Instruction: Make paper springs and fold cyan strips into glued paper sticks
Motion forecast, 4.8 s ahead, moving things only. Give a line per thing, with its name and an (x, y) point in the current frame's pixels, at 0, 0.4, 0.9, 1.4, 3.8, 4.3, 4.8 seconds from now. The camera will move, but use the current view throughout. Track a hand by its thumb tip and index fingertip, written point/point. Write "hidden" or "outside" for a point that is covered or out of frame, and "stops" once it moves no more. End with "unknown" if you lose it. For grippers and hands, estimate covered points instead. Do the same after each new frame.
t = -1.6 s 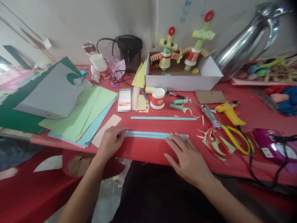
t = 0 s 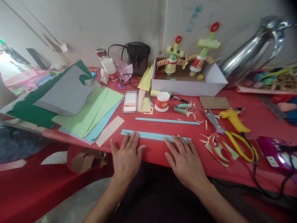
folded cyan paper strip: (155, 136) (157, 136) (153, 134) (154, 135) (149, 136) stops
yellow hot glue gun: (233, 119) (233, 119) (233, 119) (233, 119) (252, 109) (208, 141) (201, 139)
left hand: (142, 146)/(141, 133) (156, 149)/(154, 135) (166, 149)/(165, 133) (165, 134)/(168, 133) (166, 133)/(174, 131) (164, 132)/(173, 130) (164, 132)/(173, 131)
right hand: (168, 153)/(166, 139) (167, 153)/(165, 139) (193, 151)/(192, 140) (182, 137)/(182, 135) (246, 118)/(248, 110) (208, 148)/(202, 153) (202, 144)/(197, 151)

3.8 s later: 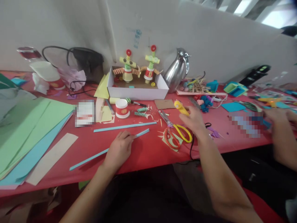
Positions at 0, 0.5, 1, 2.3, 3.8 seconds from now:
yellow hot glue gun: (181, 108) (160, 139) (156, 138) (160, 137) (175, 122)
right hand: (180, 115)/(181, 109) (161, 145)/(159, 150) (157, 143)/(156, 150) (158, 143)/(157, 148) (180, 133)/(175, 125)

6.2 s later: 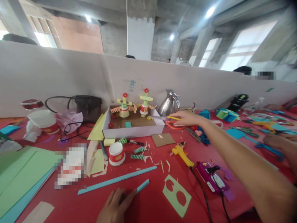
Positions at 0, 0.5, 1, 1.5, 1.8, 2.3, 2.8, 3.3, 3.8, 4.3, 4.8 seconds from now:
folded cyan paper strip: (139, 188) (139, 188) (139, 188) (99, 220) outside outside outside outside (109, 216) (119, 211) (121, 209)
yellow-handled and red-handled scissors bunch: (172, 121) (186, 127) (186, 132) (187, 138) stops
right hand: (176, 124)/(169, 118) (192, 131)/(181, 122) (190, 135)/(181, 130) (171, 151)/(164, 149) (143, 218)/(138, 198) (164, 191)/(155, 182) (158, 186)/(148, 184) (155, 195)/(146, 190) (150, 206)/(147, 193) (150, 205)/(145, 191) (151, 205)/(145, 191)

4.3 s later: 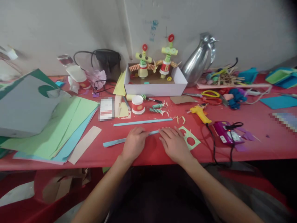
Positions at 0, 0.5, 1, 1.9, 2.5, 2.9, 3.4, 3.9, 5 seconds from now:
yellow hot glue gun: (199, 113) (199, 113) (199, 113) (199, 113) (199, 113) (199, 113) (199, 113) (198, 108) (170, 132)
left hand: (145, 134)/(150, 134) (139, 140)/(145, 136) (135, 142)/(141, 138) (109, 150)/(116, 144) (119, 152)/(126, 140) (114, 156)/(114, 144) (116, 146)/(119, 142) (128, 140)/(131, 139) (129, 141)/(131, 139)
right hand: (161, 137)/(158, 130) (161, 137)/(158, 130) (146, 145)/(143, 135) (146, 145)/(143, 136) (145, 146)/(141, 137) (145, 145)/(141, 137) (165, 127)/(160, 117) (201, 113)/(203, 105) (168, 139)/(171, 144)

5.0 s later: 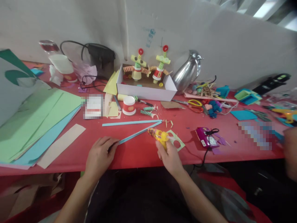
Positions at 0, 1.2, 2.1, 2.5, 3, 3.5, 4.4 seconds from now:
folded cyan paper strip: (132, 136) (125, 142) (123, 140) (122, 141) (122, 140) (122, 139) (127, 138)
yellow hot glue gun: (159, 136) (144, 149) (124, 158) (120, 160) (127, 156) (180, 125) (181, 129)
left hand: (117, 144)/(119, 141) (101, 153)/(106, 150) (98, 155)/(102, 154) (97, 156)/(103, 154) (97, 155)/(102, 155) (85, 154)/(94, 152) (118, 152)/(123, 143)
right hand: (157, 142)/(159, 147) (142, 153)/(144, 160) (121, 167)/(125, 175) (117, 168)/(122, 178) (125, 161)/(131, 169) (175, 130)/(181, 125) (139, 136)/(133, 137)

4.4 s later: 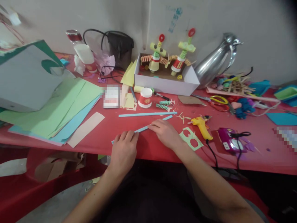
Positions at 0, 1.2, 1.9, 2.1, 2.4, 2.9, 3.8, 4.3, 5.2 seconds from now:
folded cyan paper strip: (142, 129) (141, 128) (137, 129) (137, 130) (142, 131) (148, 131) (123, 121) (118, 123) (149, 139)
cyan paper stick: (148, 114) (148, 114) (148, 114) (148, 114) (148, 114) (148, 114) (147, 120) (151, 122) (151, 122)
left hand: (134, 140)/(139, 133) (124, 140)/(129, 130) (119, 135)/(119, 136) (118, 131)/(121, 130) (133, 131)/(138, 132) (118, 126)/(120, 130) (101, 113)/(94, 119) (87, 110)/(80, 117) (143, 126)/(141, 128)
right hand: (154, 128)/(148, 129) (149, 133)/(146, 129) (153, 127)/(153, 128) (153, 127)/(151, 126) (144, 130)/(142, 131) (148, 130)/(146, 133) (152, 126)/(153, 132) (177, 110)/(176, 104) (150, 136)/(144, 145)

